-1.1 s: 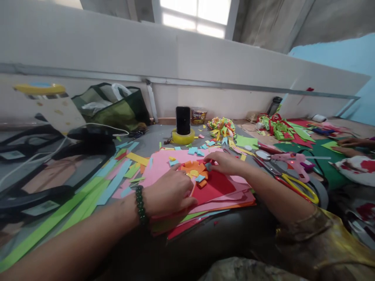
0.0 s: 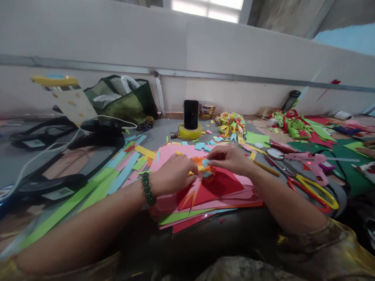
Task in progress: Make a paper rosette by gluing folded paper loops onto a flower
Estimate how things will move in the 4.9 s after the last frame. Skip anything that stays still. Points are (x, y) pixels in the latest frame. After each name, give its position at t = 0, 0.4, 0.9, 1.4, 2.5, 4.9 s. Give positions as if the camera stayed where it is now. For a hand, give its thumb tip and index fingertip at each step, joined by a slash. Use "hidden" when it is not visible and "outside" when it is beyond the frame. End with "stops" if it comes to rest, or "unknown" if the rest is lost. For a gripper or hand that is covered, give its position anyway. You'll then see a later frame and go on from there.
orange and blue paper rosette: (201, 168) (201, 169) (201, 168) (202, 168) (203, 169) (206, 176)
left hand: (194, 174)/(195, 180) (194, 177)/(194, 183) (196, 175)/(201, 178) (194, 175)/(198, 177) (192, 176)/(196, 179) (184, 182)/(188, 189)
right hand: (205, 164)/(207, 162) (206, 168)/(204, 167) (206, 168)/(203, 169) (214, 164)/(203, 171) (212, 162)/(203, 169) unknown

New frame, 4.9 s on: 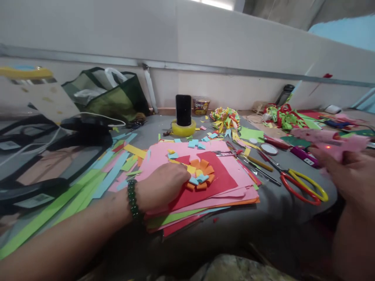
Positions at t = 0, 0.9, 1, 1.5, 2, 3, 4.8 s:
pink hot glue gun: hidden (224, 164) (223, 162) (226, 160) (243, 158) (280, 151) (302, 150)
left hand: (177, 182)/(181, 189) (184, 182)/(185, 189) (184, 182)/(185, 189) (181, 185)/(186, 191) (183, 180)/(184, 189) (180, 180)/(184, 190) (180, 190)/(190, 183)

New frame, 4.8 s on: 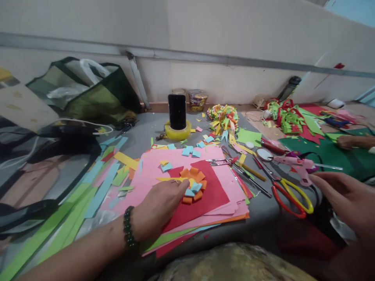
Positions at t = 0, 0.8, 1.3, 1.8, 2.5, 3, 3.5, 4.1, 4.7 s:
folded blue paper loop: (202, 144) (199, 144) (185, 171) (190, 182) (197, 180) (195, 181) (195, 184) (196, 181) (196, 180)
left hand: (174, 204)/(184, 197) (179, 189)/(181, 188) (188, 174)/(185, 178) (191, 178)/(185, 186) (179, 192)/(180, 199) (179, 192)/(183, 197) (176, 194)/(180, 200) (176, 195)/(181, 200) (180, 194)/(183, 197)

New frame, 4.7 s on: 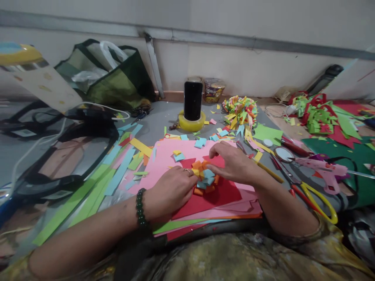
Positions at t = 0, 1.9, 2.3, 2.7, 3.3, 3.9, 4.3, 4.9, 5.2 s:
pink hot glue gun: (326, 169) hidden (237, 171) (226, 171) (226, 170) (228, 171) (227, 174) (342, 164) (319, 168)
left hand: (191, 185)/(193, 188) (182, 182)/(188, 187) (186, 182)/(189, 187) (187, 183)/(189, 188) (187, 183)/(189, 188) (186, 185)/(190, 188) (184, 184)/(188, 188) (179, 183)/(186, 189) (179, 181)/(186, 188)

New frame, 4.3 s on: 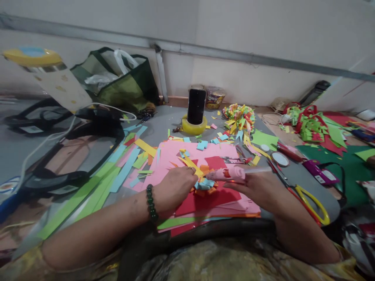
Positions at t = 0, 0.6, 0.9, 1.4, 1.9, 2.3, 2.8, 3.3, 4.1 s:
pink hot glue gun: (229, 175) (333, 168) (314, 172) stops
folded blue paper loop: hidden hidden hidden hidden hidden (214, 142) (212, 167) (206, 173) (207, 176)
right hand: (223, 181)/(227, 187) (314, 167)/(320, 179) (297, 172)/(315, 187) (283, 170)/(274, 172) (202, 149)/(197, 144) (213, 136)/(208, 137) (211, 165)/(209, 166) (209, 170)/(204, 167) (212, 170)/(203, 175)

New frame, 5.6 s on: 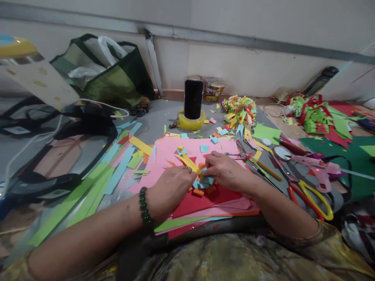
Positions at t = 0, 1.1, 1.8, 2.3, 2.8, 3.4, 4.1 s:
orange and blue paper rosette: (203, 180) (203, 174) (197, 133) (189, 106) (230, 155) (215, 128) (218, 121)
left hand: (183, 181)/(186, 188) (193, 168)/(195, 155) (193, 150)/(186, 144) (188, 123)/(181, 118) (222, 158)/(215, 157) (202, 137)/(200, 136) (209, 134)/(207, 130)
right hand: (208, 172)/(203, 178) (211, 159)/(209, 156) (250, 123)/(239, 132) (321, 93)/(298, 97) (258, 92)/(212, 112) (279, 88)/(271, 108) (256, 94)/(218, 114)

